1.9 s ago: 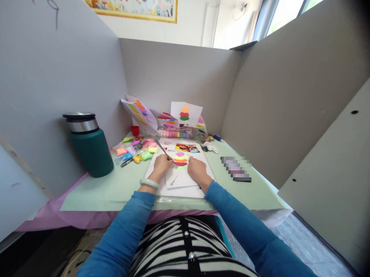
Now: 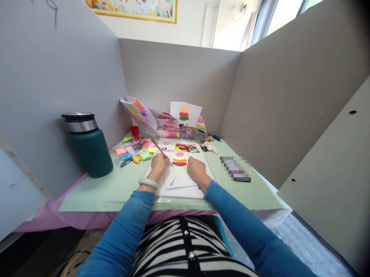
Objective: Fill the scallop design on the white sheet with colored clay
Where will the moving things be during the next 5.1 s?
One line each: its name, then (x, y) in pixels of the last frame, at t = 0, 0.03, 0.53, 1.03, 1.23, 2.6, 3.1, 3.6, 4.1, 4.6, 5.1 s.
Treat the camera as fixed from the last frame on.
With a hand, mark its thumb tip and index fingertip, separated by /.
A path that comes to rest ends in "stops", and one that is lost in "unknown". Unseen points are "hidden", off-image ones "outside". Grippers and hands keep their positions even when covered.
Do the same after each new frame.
slim metal clay sculpting tool: (159, 148) (159, 148) (157, 148) (158, 149) (155, 144) (199, 150) (200, 151) (195, 152) (196, 152) (195, 151) (199, 151)
left hand: (167, 160)/(167, 160) (167, 159)/(167, 159) (166, 160)/(167, 160) (166, 159)/(166, 160) (168, 153)/(170, 156) (167, 150)/(165, 149) (168, 162)/(168, 159) stops
right hand: (193, 165)/(190, 161) (193, 165)/(190, 161) (193, 164)/(190, 161) (193, 165)/(190, 162) (192, 159)/(191, 161) (190, 158)/(188, 159) (191, 155)/(189, 157) (186, 159)/(186, 160) (188, 159)/(187, 160) (187, 160)/(186, 161) (192, 158)/(191, 159)

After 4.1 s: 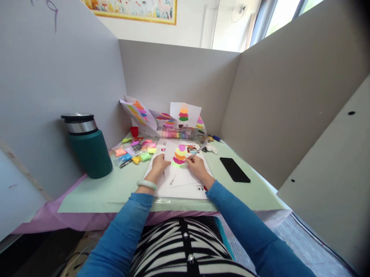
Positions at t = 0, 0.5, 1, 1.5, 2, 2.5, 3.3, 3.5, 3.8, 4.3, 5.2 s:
right hand: (188, 160)/(187, 161) (186, 161)/(185, 162) (192, 159)/(190, 160) (189, 160)/(188, 161) (187, 160)/(186, 161) (191, 160)/(189, 160) (191, 159)/(189, 160) (191, 159)/(190, 160) (191, 160)/(190, 161) (193, 159)/(192, 160) (193, 154)/(192, 156)

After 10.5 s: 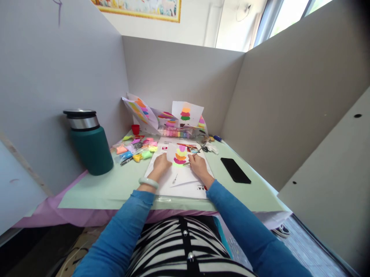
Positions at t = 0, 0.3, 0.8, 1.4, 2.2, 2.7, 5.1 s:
left hand: (168, 163)/(168, 158) (169, 163)/(168, 159) (168, 163)/(167, 159) (168, 163)/(167, 159) (168, 163)/(167, 159) (168, 163)/(167, 159) (175, 158)/(175, 153)
right hand: (190, 155)/(189, 161) (190, 155)/(189, 161) (190, 155)/(188, 160) (189, 155)/(187, 161) (192, 155)/(190, 161) (195, 154)/(192, 160) (197, 151)/(193, 154)

